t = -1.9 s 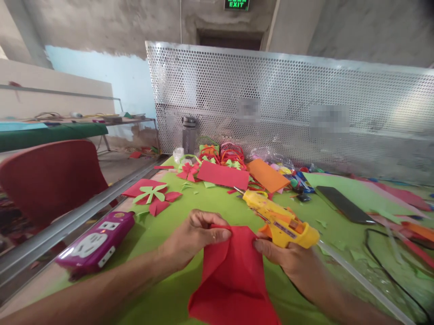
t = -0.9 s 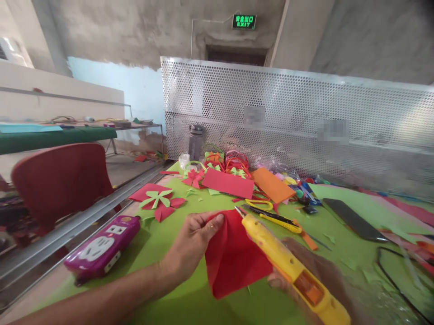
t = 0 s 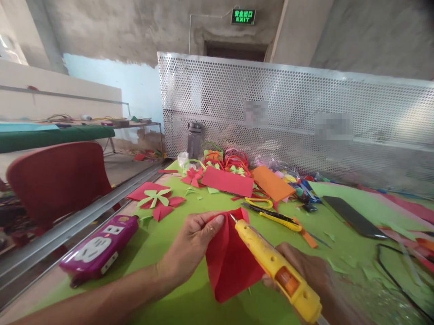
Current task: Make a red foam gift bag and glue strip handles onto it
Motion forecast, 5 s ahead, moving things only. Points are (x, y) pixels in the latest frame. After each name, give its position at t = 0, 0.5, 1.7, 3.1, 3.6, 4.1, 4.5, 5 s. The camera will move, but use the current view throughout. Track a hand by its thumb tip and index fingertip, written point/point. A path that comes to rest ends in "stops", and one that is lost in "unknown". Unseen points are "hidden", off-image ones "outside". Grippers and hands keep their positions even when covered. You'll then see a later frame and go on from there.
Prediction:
red foam bag: (229, 257) (229, 258) (228, 257) (251, 291) (256, 295) (252, 299) (250, 294) (250, 302)
yellow hot glue gun: (277, 268) (277, 267) (275, 267) hidden (287, 222) (281, 233) (282, 236) (278, 236)
left hand: (227, 217)/(234, 232) (228, 220)/(231, 238) (231, 220)/(234, 238) (246, 237)/(243, 254) (255, 245)/(253, 260) (260, 255)/(255, 254) (259, 251)/(253, 251) (260, 254)/(250, 254)
right hand: (275, 272)/(275, 275) (275, 273)/(280, 283) (275, 280)/(281, 281) unknown

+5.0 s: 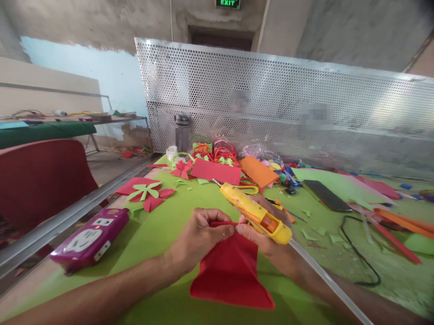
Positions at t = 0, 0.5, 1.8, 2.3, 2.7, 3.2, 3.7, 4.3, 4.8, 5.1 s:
red foam bag: (231, 267) (229, 271) (229, 265) (231, 250) (217, 226) (214, 216) (224, 229) (238, 248) (242, 249) (240, 251)
yellow hot glue gun: (256, 213) (257, 213) (252, 214) (256, 203) (264, 185) (258, 201) (256, 202) (260, 207) stops
left hand: (240, 229)/(232, 231) (240, 224)/(234, 231) (239, 226)/(233, 233) (231, 225)/(225, 239) (219, 210)/(209, 217) (214, 200)/(209, 208) unknown
right hand: (240, 225)/(241, 205) (242, 221)/(242, 206) (239, 224)/(240, 205) (244, 212)/(240, 204) (264, 196)/(263, 177) (271, 211)/(261, 191) (260, 206)/(257, 195) (236, 219)/(248, 229) (239, 218)/(248, 228) (236, 222)/(244, 231)

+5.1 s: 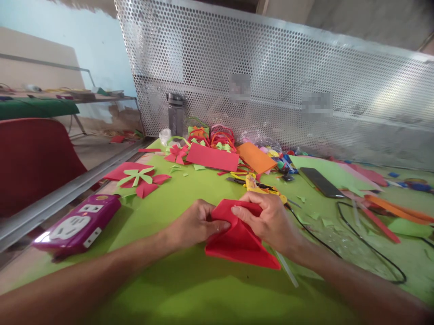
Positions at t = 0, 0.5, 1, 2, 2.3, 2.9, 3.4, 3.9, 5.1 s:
red foam bag: (237, 237) (226, 211) (224, 199) (226, 203) (225, 204) (225, 206) (226, 208) (226, 208) (235, 201)
left hand: (236, 226)/(223, 238) (223, 202)/(204, 217) (220, 196)/(202, 216) (218, 196)/(214, 205) (218, 197)/(225, 196) (223, 200)/(227, 200) (226, 207)/(220, 225) (225, 205)/(221, 223) (221, 222)/(225, 235)
right hand: (233, 208)/(241, 217) (239, 208)/(237, 207) (257, 191)/(252, 186) (237, 231)/(228, 242) (217, 243)/(223, 235) (225, 231)/(218, 237) (236, 234)/(228, 244) (234, 235)/(231, 247) (235, 223)/(229, 232)

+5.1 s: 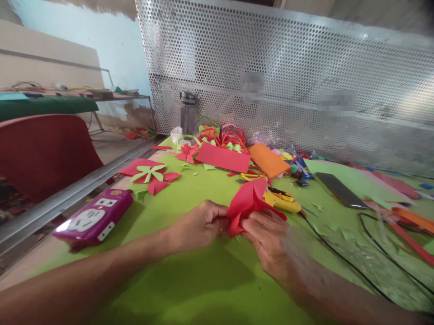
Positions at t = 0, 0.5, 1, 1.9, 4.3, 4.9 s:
red foam bag: (248, 205) (249, 207) (250, 206) (248, 202) (236, 207) (239, 206)
left hand: (233, 227)/(237, 241) (235, 235)/(257, 227) (236, 234)/(252, 226) (240, 231)/(246, 230) (236, 207)/(225, 230) (237, 229)/(241, 234)
right hand: (247, 228)/(241, 237) (248, 229)/(234, 233) (248, 228)/(238, 234) (244, 224)/(233, 224) unknown

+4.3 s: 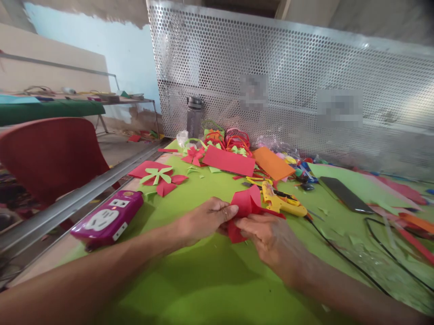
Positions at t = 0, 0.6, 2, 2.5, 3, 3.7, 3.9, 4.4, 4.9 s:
red foam bag: (247, 209) (249, 208) (246, 209) (248, 215) (244, 216) (247, 220) (246, 222) (244, 217) (243, 223)
left hand: (247, 209)/(236, 232) (248, 230)/(252, 235) (236, 208)/(243, 186) (231, 223)/(251, 190) unknown

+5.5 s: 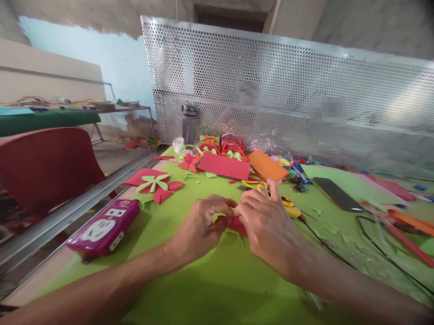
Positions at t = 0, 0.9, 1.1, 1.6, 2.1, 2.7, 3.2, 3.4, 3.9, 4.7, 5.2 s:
red foam bag: (236, 221) (248, 213) (247, 206) (236, 190) (242, 195) (241, 207) (238, 216) (237, 215) (237, 221) (244, 221) (243, 220)
left hand: (228, 219)/(239, 227) (228, 201)/(223, 207) (225, 196)/(218, 199) (222, 192)/(214, 189) (226, 198)/(220, 193) (229, 203)/(233, 196) (237, 211)/(230, 217) (239, 216)/(238, 215) (236, 217)/(237, 212) (234, 208)/(239, 205) (230, 204)/(236, 201)
right hand: (253, 217)/(242, 226) (273, 179)/(271, 154) (283, 177)/(272, 164) (269, 219)/(273, 202) (266, 214)/(265, 200) (263, 218)/(260, 210) (253, 231)/(251, 215) (253, 230)/(249, 213) (250, 235)/(247, 217) (273, 228)/(262, 213) (263, 217)/(252, 211)

